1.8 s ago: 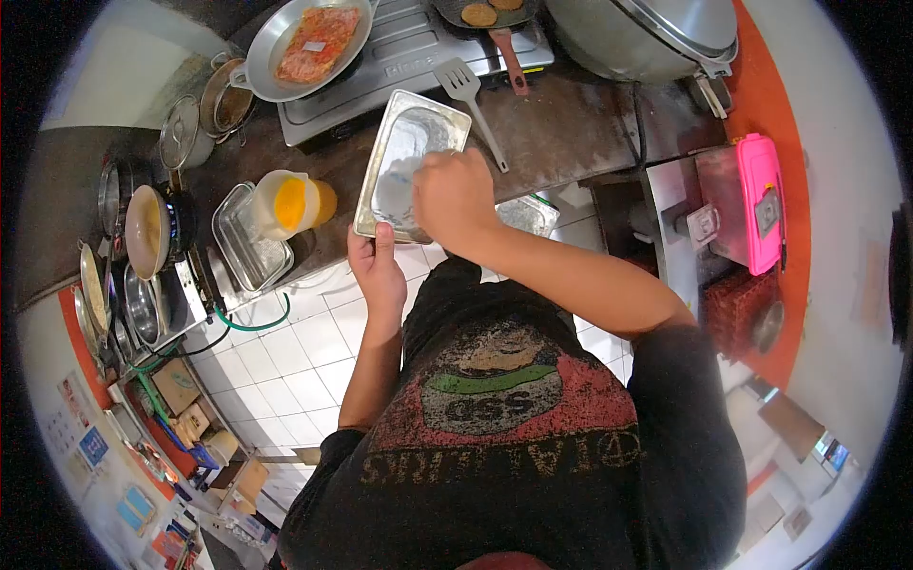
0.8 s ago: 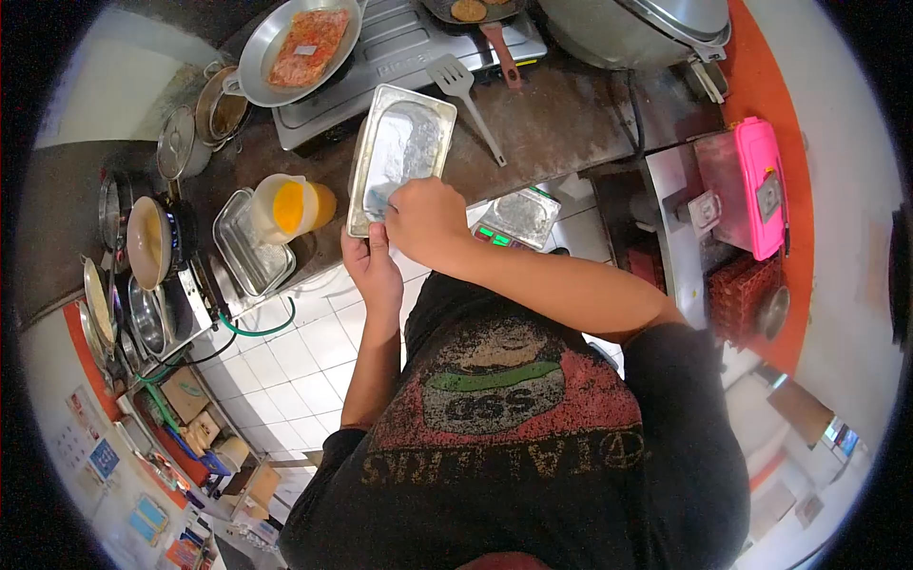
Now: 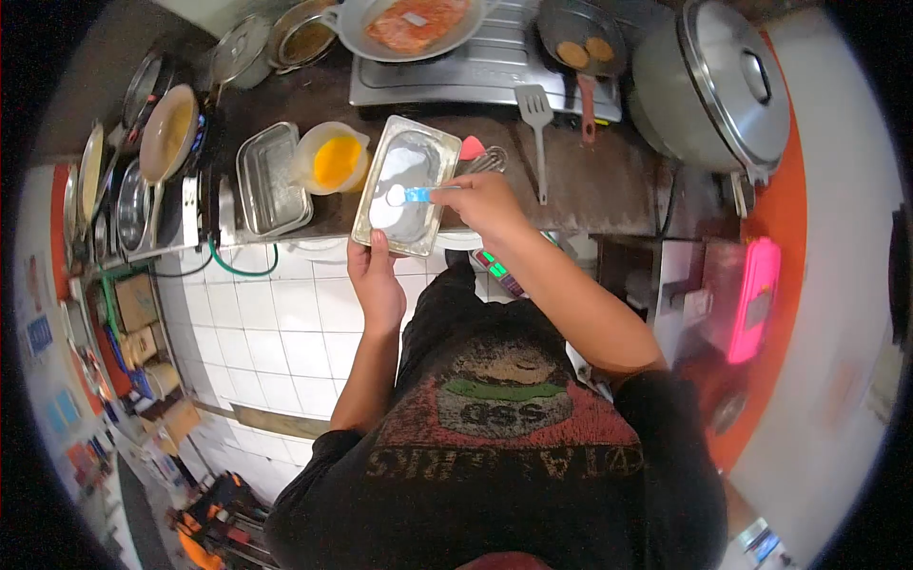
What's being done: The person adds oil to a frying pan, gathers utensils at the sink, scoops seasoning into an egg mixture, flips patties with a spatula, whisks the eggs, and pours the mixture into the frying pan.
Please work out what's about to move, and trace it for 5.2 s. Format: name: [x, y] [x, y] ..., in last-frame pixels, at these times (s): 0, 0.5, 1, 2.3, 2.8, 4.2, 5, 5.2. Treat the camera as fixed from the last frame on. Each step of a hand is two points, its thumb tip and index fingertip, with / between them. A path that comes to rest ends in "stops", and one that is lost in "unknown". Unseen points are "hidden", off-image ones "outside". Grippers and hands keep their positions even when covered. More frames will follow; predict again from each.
rectangular steel seasoning container: [407, 185] [323, 278] [307, 298] [314, 286] [313, 287] [696, 273] [724, 274] [725, 271]
small blue measuring spoon: [412, 195] [317, 147] [326, 159] [337, 152] [324, 160] [677, 266] [705, 267] hidden
flat steel container lid: [758, 306] [758, 306] [758, 306] [758, 306] [758, 306] [758, 306] [762, 299] [712, 277]
left hand: [375, 232]/[379, 219] [335, 312]/[338, 302] [327, 331]/[329, 322] [331, 315]/[334, 305] [331, 316]/[335, 308] [663, 259]/[664, 256] [688, 264]/[684, 264] [625, 272]/[619, 270]
right hand: [433, 196]/[436, 197] [336, 150]/[336, 147] [348, 167]/[346, 166] [358, 149]/[355, 152] [339, 159]/[341, 153] [728, 339]/[730, 336] [762, 301]/[763, 303] [715, 277]/[716, 277]

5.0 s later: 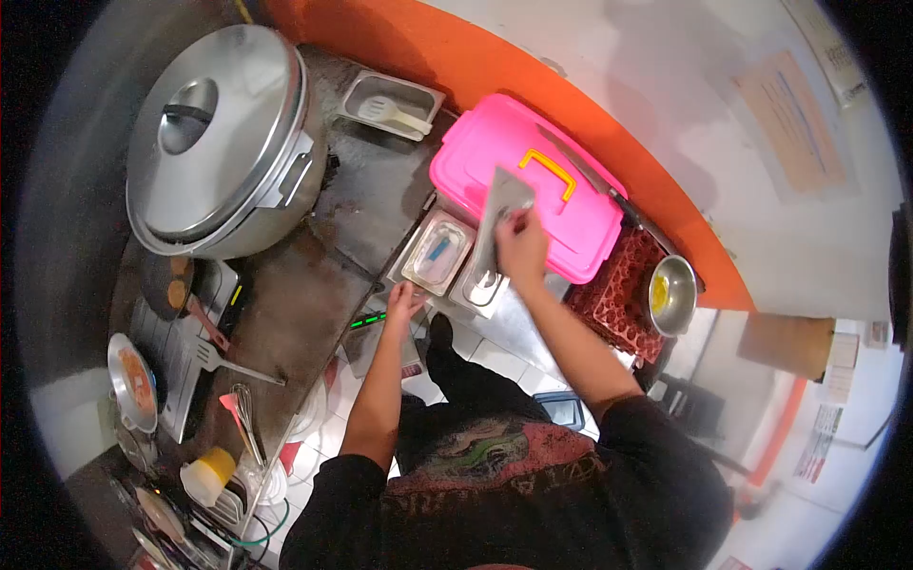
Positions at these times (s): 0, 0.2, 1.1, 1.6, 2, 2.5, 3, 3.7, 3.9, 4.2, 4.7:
flat steel container lid: [502, 221] [428, 277] hidden hidden hidden hidden hidden hidden hidden hidden hidden
metal wire whisk: [246, 431] [246, 431] [246, 431] [229, 445] [169, 501] [189, 489] [186, 491] [187, 486] [193, 481] [186, 483] [183, 486]
left hand: [407, 284]/[412, 282] [378, 355]/[377, 354] [335, 539]/[334, 536] outside [219, 526]/[211, 523] [209, 508]/[202, 492] [219, 504]/[216, 494] [214, 505]/[212, 494] [219, 498]/[218, 486] [222, 495]/[219, 483] [213, 494]/[210, 483]
right hand: [501, 226]/[510, 221] [426, 276]/[433, 270] [262, 463]/[250, 458] [226, 459]/[219, 458] [163, 515]/[160, 511] [171, 490]/[177, 492] [169, 494]/[169, 495] [172, 486]/[173, 490] [179, 482]/[182, 485] [171, 485]/[173, 488] [166, 486]/[171, 491]

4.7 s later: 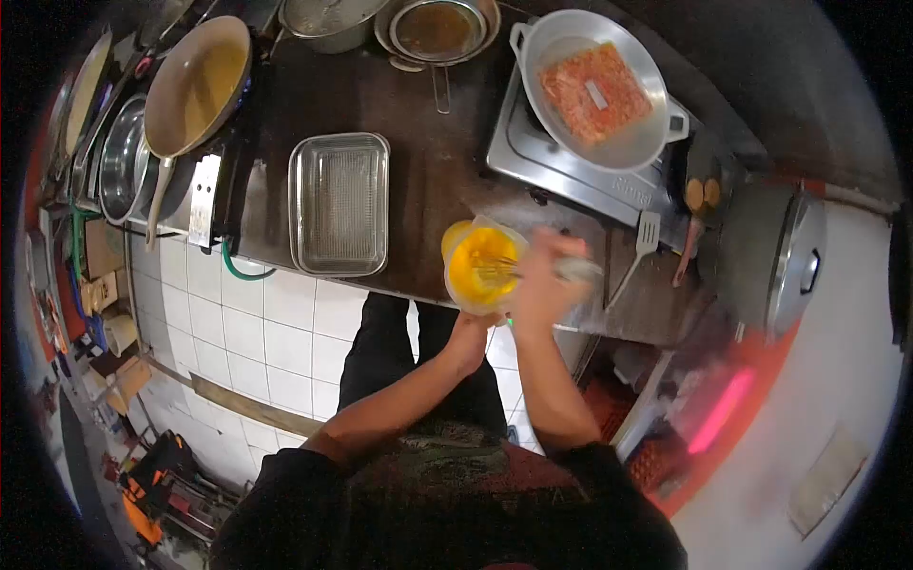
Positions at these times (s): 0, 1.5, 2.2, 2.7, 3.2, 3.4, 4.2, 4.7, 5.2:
metal wire whisk: [535, 268] [508, 264] [533, 269] [516, 258] [509, 260] [537, 264] [489, 263] [482, 257] [478, 277]
plastic measuring jug of eggs: [482, 265] [478, 264] [484, 263] [481, 265] [478, 261] [484, 260] [463, 262] [453, 268] [453, 273]
left hand: [501, 306]/[501, 285] [499, 302]/[501, 283] [506, 312]/[501, 289] [504, 305]/[502, 287] [508, 324]/[506, 303] [508, 314]/[505, 293] [476, 323]/[459, 299] [442, 310]/[410, 273] [441, 333]/[415, 291]
right hand: [534, 232]/[532, 252] [489, 240]/[497, 249] [496, 238]/[500, 253] [489, 239]/[495, 251] [496, 235]/[499, 244] [494, 243]/[497, 252] [482, 255]/[484, 263] [437, 224]/[447, 230] [469, 253]/[468, 256]

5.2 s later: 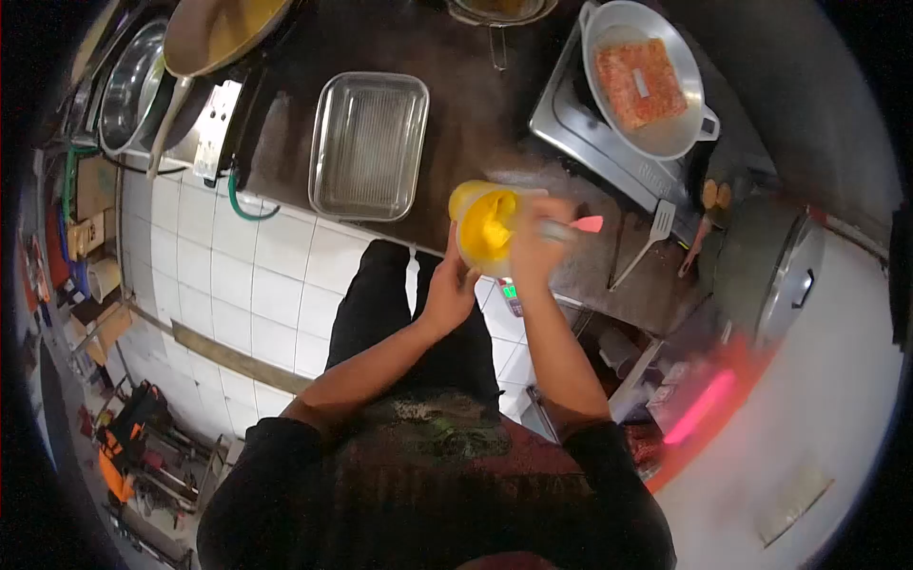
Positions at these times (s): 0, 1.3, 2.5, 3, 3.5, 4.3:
metal wire whisk: [536, 227] [529, 245] [550, 256] [554, 280] [540, 261] [550, 266]
plastic measuring jug of eggs: [488, 225] [488, 241] [495, 239] [498, 246] stops
left hand: [472, 285]/[452, 238] [477, 271]/[460, 221] [483, 275]/[462, 230] [476, 285]/[455, 241] [483, 283]/[464, 242] [494, 287]/[481, 245]
right hand: [530, 200]/[531, 203] [519, 219]/[520, 231] [550, 234]/[554, 240] [563, 259]/[566, 266] [524, 247]/[531, 247] [536, 250]/[542, 249]

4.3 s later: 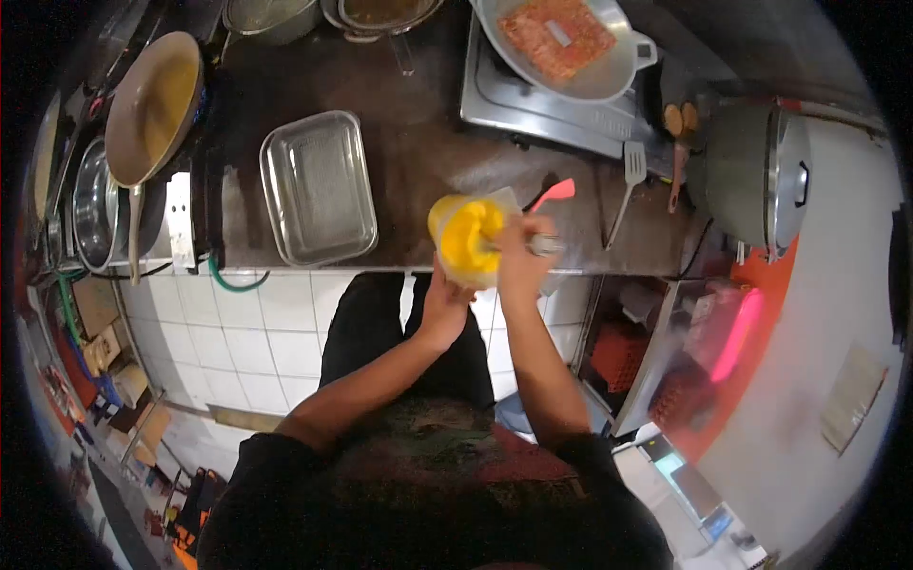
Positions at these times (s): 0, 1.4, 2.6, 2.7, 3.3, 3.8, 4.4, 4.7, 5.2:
metal wire whisk: [519, 245] [516, 233] [522, 242] [554, 253] [557, 250] [530, 240] [525, 250] [566, 256] [526, 243]
plastic measuring jug of eggs: [471, 238] [474, 239] [486, 236] [489, 237] [493, 237] [488, 237] [489, 236] [493, 236] [479, 234]
left hand: [475, 284]/[449, 247] [486, 275]/[497, 269] [502, 278]/[510, 271] [504, 271]/[512, 264] [513, 283]/[513, 267] [508, 278]/[509, 268] [509, 283]/[514, 271] [513, 273]/[516, 261] [481, 277]/[474, 256]
right hand: [500, 234]/[505, 231] [527, 223]/[529, 228] [523, 222]/[526, 223] [538, 225]/[542, 234] [537, 208]/[540, 218] [526, 219]/[529, 220] [519, 241]/[525, 239] [557, 211]/[561, 220] [513, 223]/[519, 232]

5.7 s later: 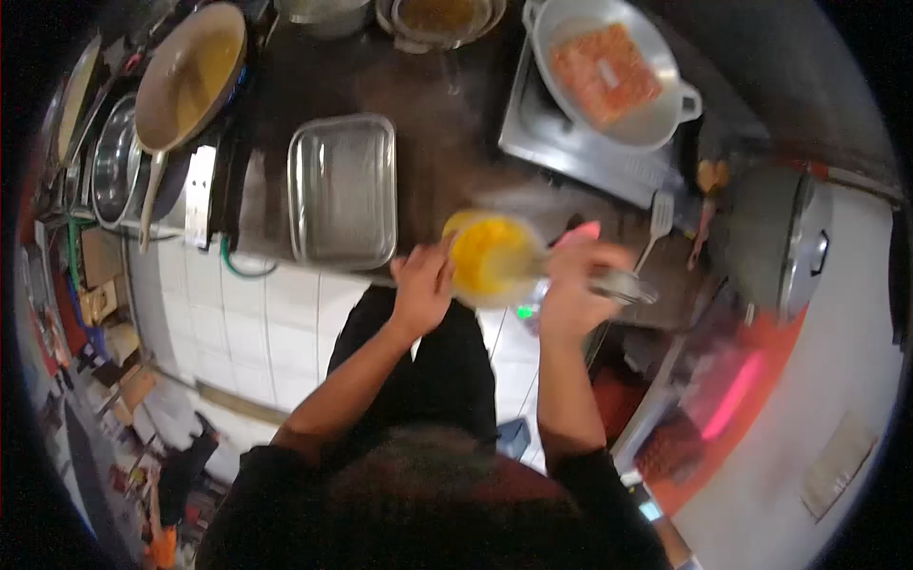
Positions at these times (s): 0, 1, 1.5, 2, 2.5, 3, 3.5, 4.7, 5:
metal wire whisk: [565, 274] [568, 292] [583, 284] [591, 282] [588, 282] [562, 275] [545, 275] stops
plastic measuring jug of eggs: [491, 256] [506, 265] [512, 264] [518, 263] [515, 261] [501, 266] stops
left hand: [449, 263]/[453, 235] [478, 270]/[482, 237] [485, 268]/[486, 236] [489, 269]/[490, 236] [479, 269]/[478, 237] [464, 284]/[462, 251] [467, 292]/[464, 258] [473, 288]/[458, 248] [471, 278]/[456, 239]
right hand: [538, 222]/[545, 239] [610, 279]/[613, 296] [623, 259]/[626, 279] [624, 254]/[629, 273] [615, 260]/[617, 280] [555, 247]/[561, 262] [531, 248]/[536, 262] [546, 257]/[545, 272] [559, 256]/[567, 263]

